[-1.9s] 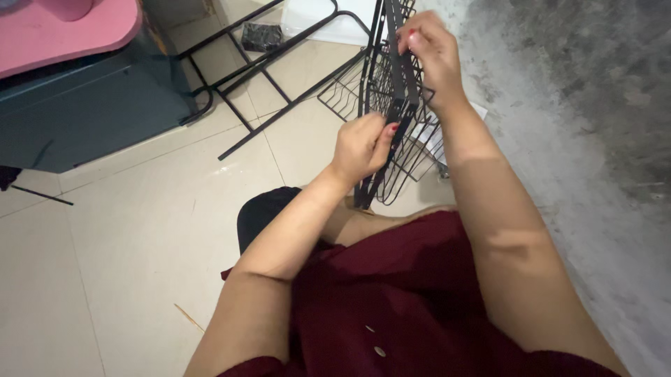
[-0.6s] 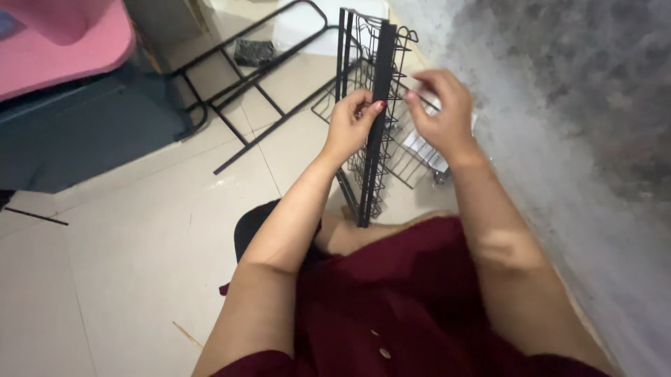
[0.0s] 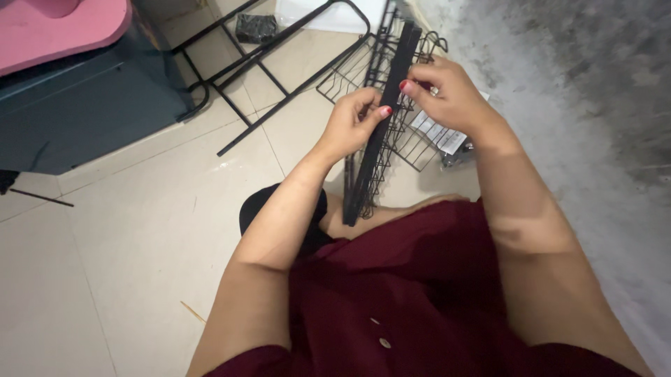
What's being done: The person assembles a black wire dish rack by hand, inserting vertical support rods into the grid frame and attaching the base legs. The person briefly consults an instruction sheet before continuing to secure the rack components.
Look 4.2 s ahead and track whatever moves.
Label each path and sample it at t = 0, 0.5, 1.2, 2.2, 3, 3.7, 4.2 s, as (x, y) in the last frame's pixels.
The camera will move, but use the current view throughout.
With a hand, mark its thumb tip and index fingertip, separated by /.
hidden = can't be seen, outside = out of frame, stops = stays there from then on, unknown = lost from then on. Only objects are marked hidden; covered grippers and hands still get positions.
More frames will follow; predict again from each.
black wire dish basket with wavy slots: (377, 120) (385, 116) (392, 119) (373, 118) (361, 111) (401, 117) (397, 118)
black wire grid basket: (391, 124) (399, 118) (410, 124) (388, 121) (375, 111) (414, 117) (408, 118)
left hand: (387, 111)/(381, 112) (375, 113)/(372, 119) (378, 117)/(368, 124) (389, 103)/(378, 111) (361, 92)/(369, 94) (386, 124)/(388, 127) (390, 115)/(396, 116)
right hand: (402, 89)/(417, 89) (463, 50)/(461, 50) (450, 69)/(450, 61) (400, 78)/(428, 60) (390, 68)/(373, 82) (410, 69)/(427, 71) (413, 113)/(418, 113)

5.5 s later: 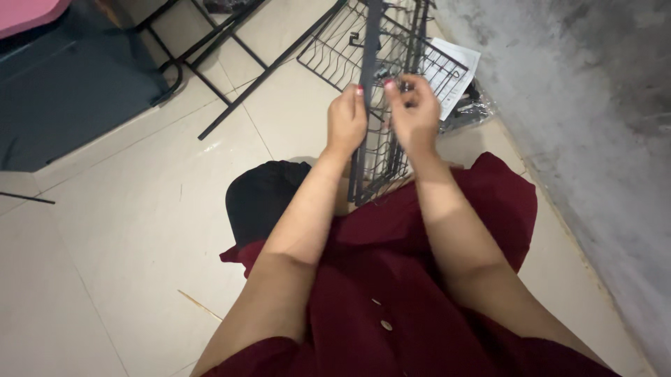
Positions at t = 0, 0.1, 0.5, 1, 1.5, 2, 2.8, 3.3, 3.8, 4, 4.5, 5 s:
black wire dish basket with wavy slots: (380, 94) (376, 91) (374, 77) (360, 56) (351, 54) (387, 74) (394, 92) (397, 91) (417, 91) (404, 91) (396, 93) (353, 97)
black wire grid basket: (396, 96) (393, 94) (392, 81) (379, 61) (368, 59) (403, 72) (410, 92) (418, 90) (437, 90) (427, 89) (422, 91) (447, 95)
left hand: (359, 90)/(362, 96) (346, 91)/(349, 98) (334, 86)/(339, 93) (291, 69)/(299, 67) (402, 53)/(379, 28) (424, 112)/(392, 85) (409, 175)/(401, 113) (406, 180)/(402, 120) (430, 161)/(405, 98) (431, 142)/(426, 119) (434, 129)/(438, 120) (358, 132)/(359, 120)
right hand: (392, 84)/(400, 81) (422, 81)/(431, 71) (427, 79)/(404, 90) (463, 50)/(451, 61) (421, 88)/(416, 100) (446, 104)/(433, 96) (420, 156)/(404, 131) (406, 170)/(416, 169) (479, 143)/(462, 127) (491, 136)/(470, 127) (501, 115)/(477, 121) (576, 48)/(545, 66)

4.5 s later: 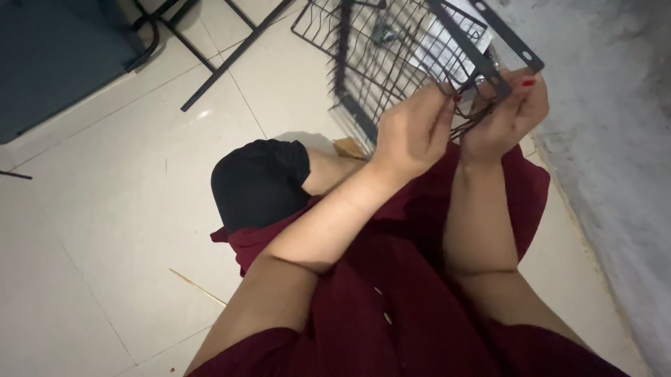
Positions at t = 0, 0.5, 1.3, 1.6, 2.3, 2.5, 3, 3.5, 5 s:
black wire dish basket with wavy slots: (404, 58) (353, 63) (340, 45) (344, 45) (321, 41) (328, 47) (336, 56) (330, 42) (330, 53)
black wire grid basket: (435, 54) (465, 58) (425, 43) (412, 41) (369, 32) (368, 34) (403, 59) (383, 39) (369, 56)
left hand: (447, 101)/(453, 91) (359, 105)/(359, 91) (318, 39)/(319, 34) (355, 50)/(354, 49) (318, 76)/(291, 59) (357, 89)/(318, 62) (344, 53)/(323, 64) (350, 63)/(322, 48) (350, 67)/(303, 28)
right hand: (528, 85)/(497, 92) outside/(582, 22) outside/(507, 14) (481, 22)/(458, 30) (363, 81)/(366, 75) (368, 67)/(368, 65) (426, 3)/outside (363, 101)/(368, 98) (380, 81)/(367, 90)

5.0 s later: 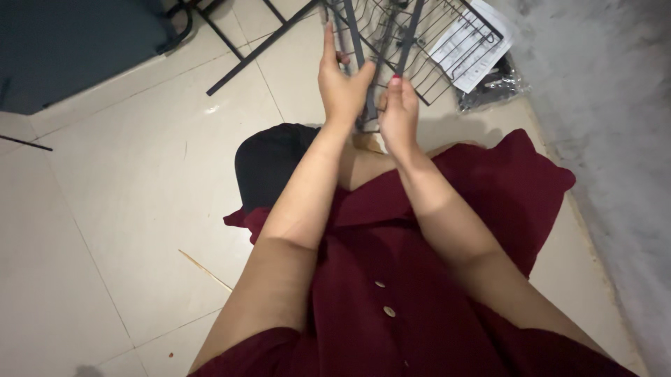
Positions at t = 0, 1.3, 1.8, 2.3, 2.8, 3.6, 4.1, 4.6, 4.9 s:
black wire dish basket with wavy slots: (351, 47) (318, 4) outside outside outside outside outside (398, 49) (382, 62)
black wire grid basket: (398, 47) outside outside (451, 14) stops
left hand: (370, 62)/(327, 20) (319, 36)/outside (323, 24)/outside outside outside outside outside outside outside
right hand: (399, 78)/(384, 87) (453, 53)/(458, 58) (422, 68)/(433, 62) (416, 9)/outside (418, 13)/(410, 4) (415, 13)/(409, 4) outside (478, 4)/outside (447, 23)/(433, 20)

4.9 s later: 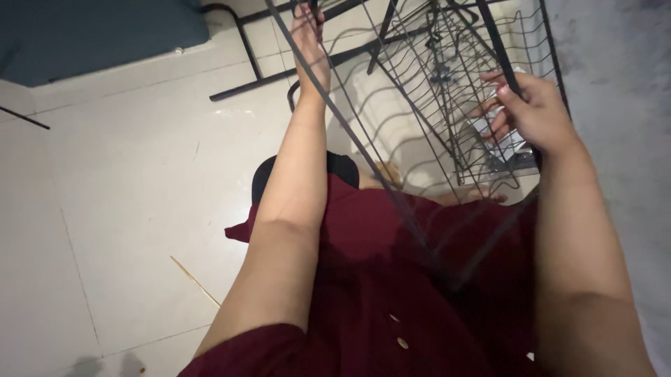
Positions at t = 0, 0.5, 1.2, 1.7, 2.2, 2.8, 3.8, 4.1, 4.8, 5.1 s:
black wire dish basket with wavy slots: (425, 110) (418, 109) (406, 93) (443, 90) (459, 82) (494, 82) (529, 70) (504, 72) (507, 70) (532, 64)
black tubular side frame: (341, 21) (343, 21) (350, 23) (372, 10) outside (400, 13) (443, 13) (450, 18) (440, 30) (471, 43)
left hand: (303, 20)/(315, 9) (302, 14)/(322, 22) (303, 4)/(322, 21) (357, 36)/(360, 35) (384, 34)/(387, 31) (404, 38)/(402, 6) (411, 56)/(420, 55) (411, 60)/(420, 58) (424, 62)/(417, 53) (464, 64)/(464, 38)
right hand: (498, 85)/(482, 79) (495, 79)/(481, 72) (484, 74)/(469, 66) (514, 63)/(500, 56) (531, 49)/(569, 4) (465, 80)/(451, 56) (497, 88)/(515, 61) (436, 80)/(462, 39) (449, 80)/(455, 42) (499, 39)/(492, 28)

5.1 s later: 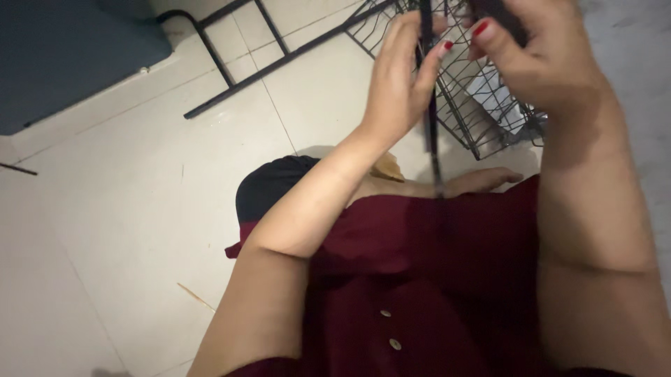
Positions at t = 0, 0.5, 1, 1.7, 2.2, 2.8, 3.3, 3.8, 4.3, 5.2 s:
black wire dish basket with wavy slots: (514, 47) (560, 34) (612, 45) (547, 49) (501, 55) (423, 59) (423, 59) (423, 59) (423, 59) (458, 69)
black tubular side frame: (428, 52) (429, 41) (457, 40) (463, 40) (333, 48) (285, 51) (295, 48) (302, 49) (320, 35) (305, 43)
left hand: (442, 50)/(437, 23) (465, 54)/(469, 14) (520, 75)/(547, 27) (485, 77)/(506, 48) (336, 32)/(334, 27) (226, 22)/(246, 44) (232, 10)/(249, 37) (260, 16)/(274, 33) (313, 17)/(318, 25) (321, 77)/(308, 19)
right hand: (472, 27)/(465, 11) (632, 12)/outside outside (591, 39)/(589, 32) (437, 58)/(444, 45) (327, 112)/(306, 88) (328, 136)/(320, 90) (330, 122)/(326, 75) (410, 92)/(424, 35) (582, 53)/(579, 59)

